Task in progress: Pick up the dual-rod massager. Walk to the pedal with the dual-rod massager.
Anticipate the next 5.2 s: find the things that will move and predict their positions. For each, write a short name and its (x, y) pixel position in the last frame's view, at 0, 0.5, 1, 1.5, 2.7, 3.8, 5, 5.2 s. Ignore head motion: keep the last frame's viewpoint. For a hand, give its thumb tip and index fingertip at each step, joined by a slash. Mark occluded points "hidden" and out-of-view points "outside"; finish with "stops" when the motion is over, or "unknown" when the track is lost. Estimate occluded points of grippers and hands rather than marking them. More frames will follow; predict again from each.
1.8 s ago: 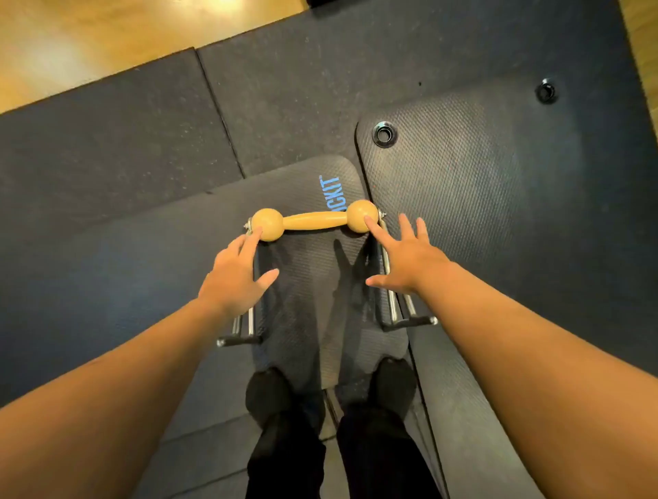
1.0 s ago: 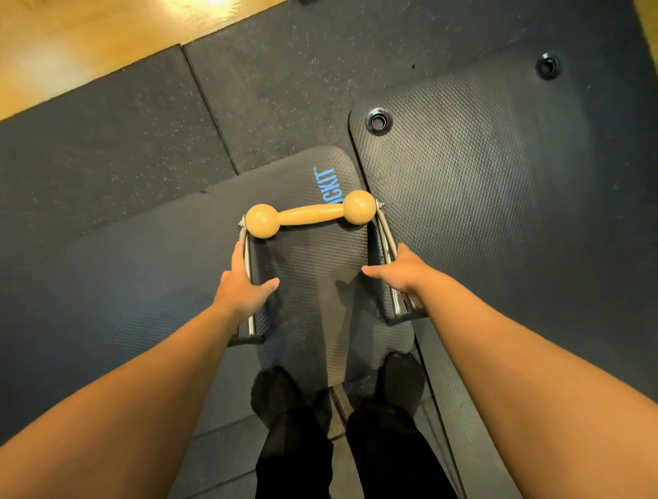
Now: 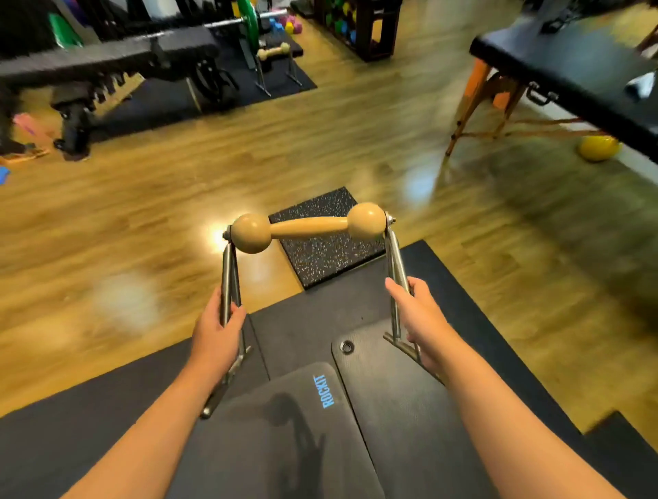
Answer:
wooden dual-ball massager on metal legs: (309, 226) outside hidden hidden hidden outside outside outside
left hand: (244, 304)/(244, 289) outside unknown
right hand: (390, 275)/(395, 280) outside unknown

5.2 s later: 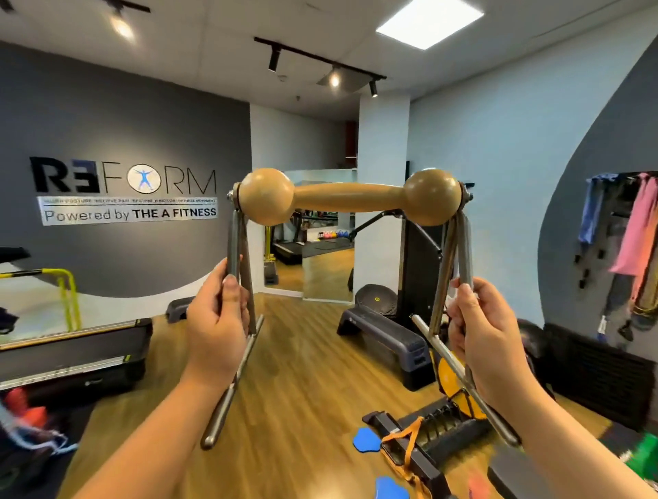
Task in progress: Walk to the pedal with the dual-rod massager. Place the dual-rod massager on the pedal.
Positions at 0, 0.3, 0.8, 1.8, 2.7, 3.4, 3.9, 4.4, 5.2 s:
wooden dual-ball massager on metal legs: (349, 198) (300, 197) (279, 202) (245, 198) (228, 200) (215, 203) (206, 206) (198, 218) (194, 250)
left hand: (229, 278)/(241, 260) (226, 247)/(236, 237) (233, 232)/(240, 228) (218, 213)/(222, 217) (210, 211)/(212, 212) (199, 213)/(200, 214) (191, 216)/(194, 216) (183, 226)/(185, 226) (183, 257)/(183, 256)
right hand: (463, 286)/(448, 287) (369, 252)/(360, 251) (321, 235)/(316, 237) (269, 215)/(267, 218) (247, 212)/(245, 214) (231, 213)/(230, 216) (221, 215)/(220, 218) (211, 223)/(210, 224) (207, 252)/(205, 252)

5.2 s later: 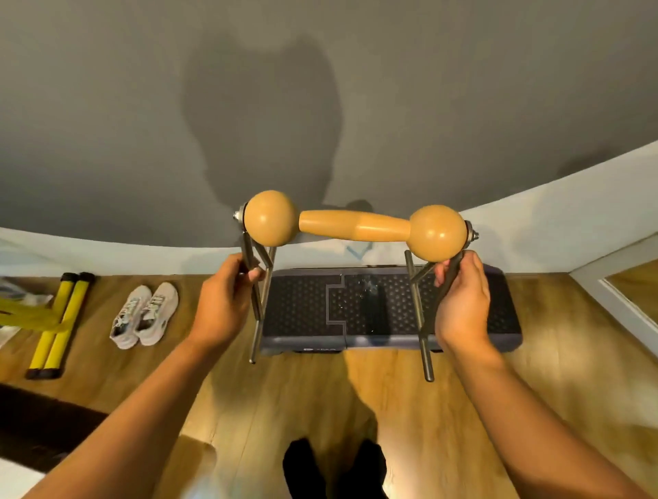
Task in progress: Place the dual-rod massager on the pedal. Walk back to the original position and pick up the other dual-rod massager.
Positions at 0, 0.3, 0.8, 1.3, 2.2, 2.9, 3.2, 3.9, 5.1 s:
wooden dual-ball massager on metal legs: (355, 225) (341, 256) (338, 284) (333, 283) (336, 284) (335, 281) (335, 281) (335, 281) hidden
left hand: (258, 269)/(263, 264) (278, 284)/(280, 279) (285, 299)/(285, 295) (286, 301)/(284, 300) (287, 300)/(287, 297) (275, 285)/(278, 274) (286, 249)/(290, 240) unknown
right hand: (465, 256)/(449, 268) (414, 269)/(405, 275) (398, 293)/(395, 296) (392, 288)/(390, 291) (393, 289)/(392, 293) (397, 278)/(387, 281) (370, 245)/(366, 235) unknown

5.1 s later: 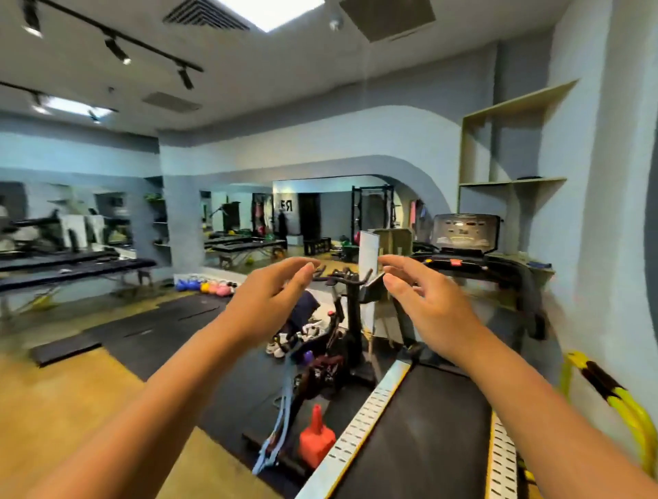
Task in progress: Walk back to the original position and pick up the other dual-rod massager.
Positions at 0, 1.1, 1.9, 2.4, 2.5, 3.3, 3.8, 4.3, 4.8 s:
left hand: (297, 266)/(309, 261) (6, 249)/(10, 243) outside outside outside outside outside outside outside
right hand: (375, 273)/(362, 254) (78, 240)/(69, 228) (12, 230)/(8, 222) (12, 221)/(9, 213) (10, 220)/(5, 212) outside outside outside outside

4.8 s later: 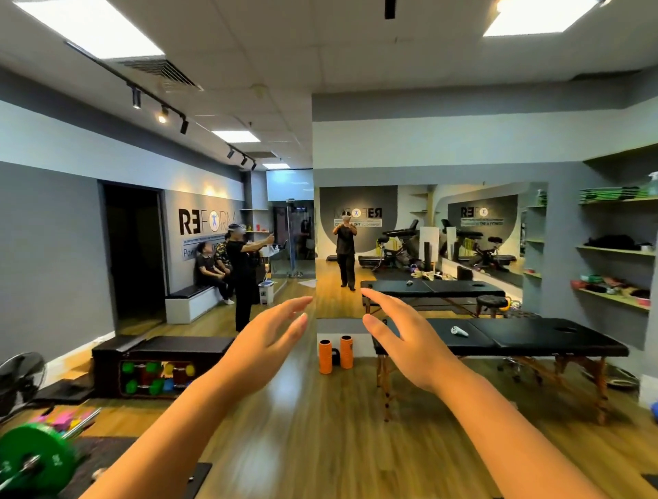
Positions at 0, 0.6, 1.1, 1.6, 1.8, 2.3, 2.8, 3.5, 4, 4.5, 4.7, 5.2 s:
wooden dual-ball massager on metal legs: (101, 475) (101, 475) (101, 475) (101, 475) (101, 475) (101, 475) (101, 475) (101, 475) (101, 475) (101, 475) (101, 475) (149, 498)
left hand: (308, 312)/(314, 292) (299, 254)/(300, 245) (273, 251)/(272, 244) (248, 256)/(243, 252) (233, 259)/(227, 255) (189, 279)/(183, 276) (160, 292)/(156, 292) (141, 362)/(129, 366) (138, 428)/(125, 435) (136, 480)/(124, 492) outside outside
right hand: (363, 308)/(357, 281) (328, 254)/(323, 244) (288, 253)/(285, 246) (258, 256)/(253, 251) (246, 257)/(239, 252) (202, 278)/(195, 272) (175, 298)/(163, 293) (155, 361)/(138, 359) (167, 411)/(150, 411) (172, 444)/(158, 442) (174, 455)/(162, 454) (169, 479)/(168, 480)

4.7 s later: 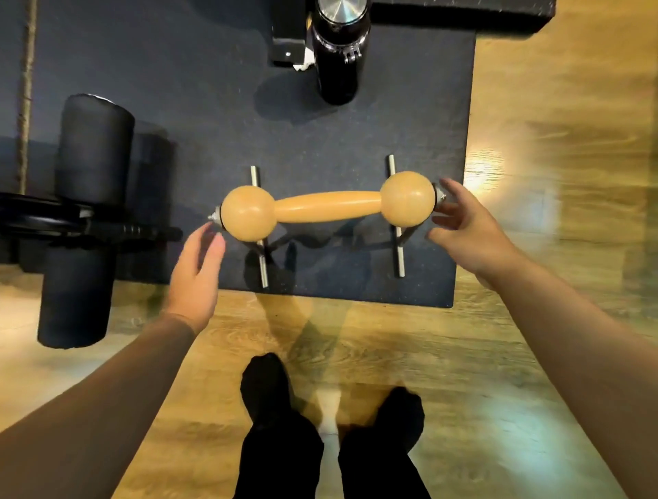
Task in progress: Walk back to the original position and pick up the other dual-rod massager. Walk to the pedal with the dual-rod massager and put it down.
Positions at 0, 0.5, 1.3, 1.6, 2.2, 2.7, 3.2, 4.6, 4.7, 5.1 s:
wooden dual-ball massager on metal legs: (328, 206) (329, 205) (316, 145) (306, 80) hidden hidden hidden hidden hidden hidden
left hand: (221, 241)/(214, 224) (273, 232)/(266, 232) (234, 206)/(247, 230) (202, 201)/(213, 237) unknown
right hand: (428, 233)/(438, 182) (384, 231)/(387, 224) (399, 216)/(404, 233) (423, 227)/(431, 244) unknown

